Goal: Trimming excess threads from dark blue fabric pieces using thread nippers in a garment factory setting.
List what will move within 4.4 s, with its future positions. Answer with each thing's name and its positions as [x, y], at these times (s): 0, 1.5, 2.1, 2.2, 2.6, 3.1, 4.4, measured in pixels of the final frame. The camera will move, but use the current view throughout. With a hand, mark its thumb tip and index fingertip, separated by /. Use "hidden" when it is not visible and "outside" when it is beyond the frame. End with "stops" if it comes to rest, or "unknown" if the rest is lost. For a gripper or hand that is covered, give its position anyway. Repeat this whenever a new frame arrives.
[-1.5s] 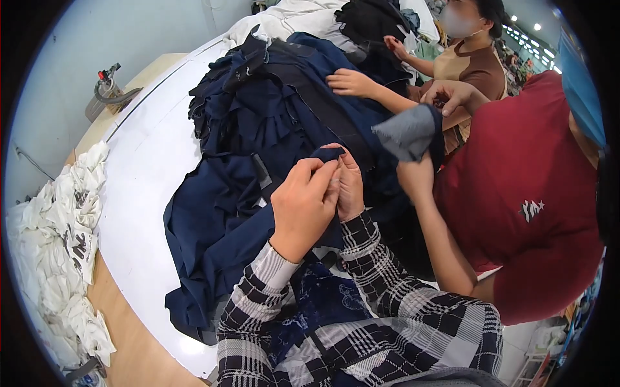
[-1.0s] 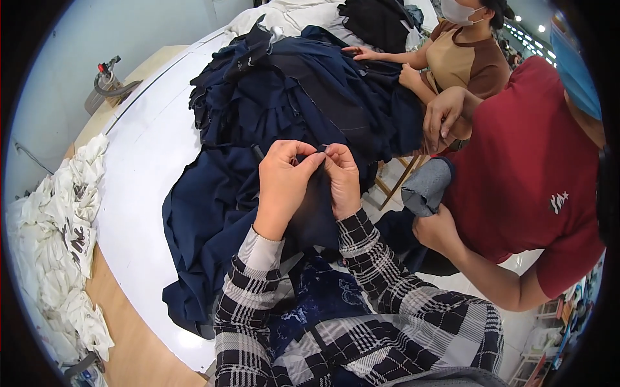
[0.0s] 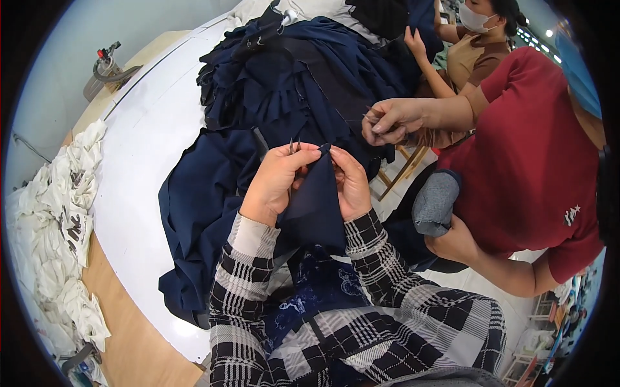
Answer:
navy garment piece with gray facing: [225, 205] [236, 188] [220, 247] [217, 244] [214, 250] [216, 248] [197, 260]
metal thread nippers: [294, 155] hidden hidden hidden hidden hidden [151, 308]
left hand: [316, 151]/[318, 151] [243, 217]/[243, 221] [143, 287]/[139, 275] [143, 279]/[141, 271] [175, 289]/[175, 288] [292, 308]/[288, 303] [128, 273]/[123, 267]
right hand: [336, 152]/[328, 146] [262, 218]/[253, 206] [237, 242]/[236, 231] [243, 229]/[241, 223] [249, 215]/[246, 213] [301, 301]/[286, 290] [273, 278]/[264, 261]

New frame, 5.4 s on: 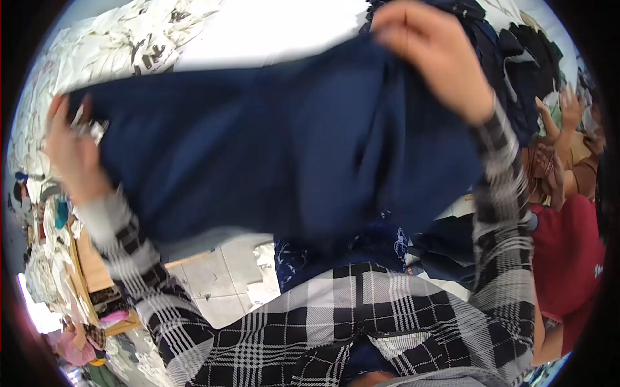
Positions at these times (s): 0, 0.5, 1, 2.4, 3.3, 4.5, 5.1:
navy garment piece with gray facing: [295, 150] hidden hidden [265, 152] [281, 127] [301, 116] [292, 114]
metal thread nippers: [97, 131] [132, 128] [197, 129] [162, 246] hidden hidden [260, 177]

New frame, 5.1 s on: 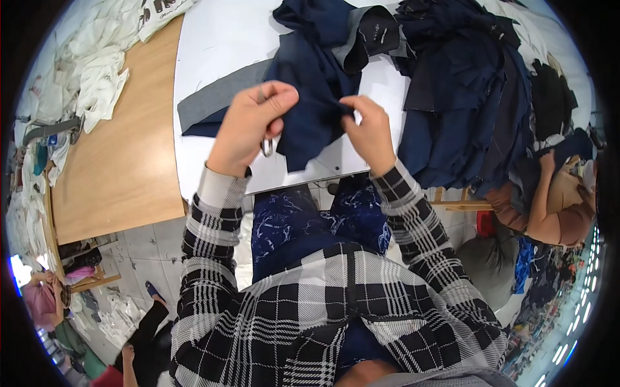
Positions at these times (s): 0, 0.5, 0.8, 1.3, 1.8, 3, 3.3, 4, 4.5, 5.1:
navy garment piece with gray facing: [310, 85] [335, 97] [312, 103] [318, 100] [294, 124] [320, 93] [325, 93] stops
metal thread nippers: [267, 143] hidden hidden hidden hidden hidden hidden [329, 163] [332, 150] [340, 137]
left hand: [291, 92]/[294, 94] [299, 27]/[294, 31] [356, 43]/[348, 47] [297, 105]/[300, 94] [220, 168]/[222, 161] [364, 142]/[360, 123] [364, 132]/[364, 135] [363, 126]/[362, 135] [362, 127]/[363, 135] [351, 148]/[351, 118]
right hand: [348, 113]/[344, 102] [408, 32]/[398, 32] [353, 63]/[346, 51] [411, 97]/[401, 86] [301, 175]/[295, 166] [373, 133]/[367, 131] [385, 134]/[375, 133] [375, 143]/[371, 137] [380, 142]/[373, 137] [382, 137]/[373, 134]

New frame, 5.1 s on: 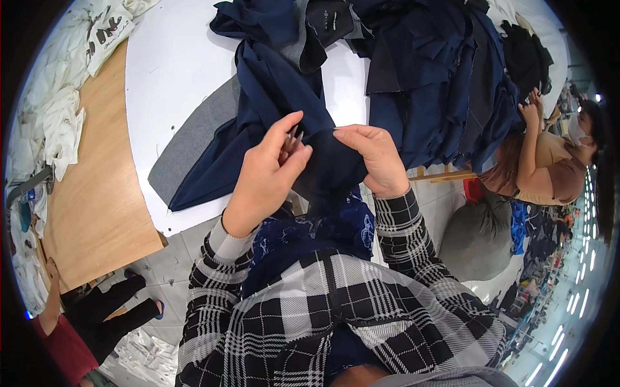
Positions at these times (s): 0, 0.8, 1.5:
metal thread nippers: [293, 143] [307, 147] [309, 145]
left hand: [307, 153]/[302, 119] [323, 159]/[313, 125] [325, 152]/[317, 126]
right hand: [342, 133]/[332, 131] [331, 137]/[321, 134] [330, 139]/[321, 136]

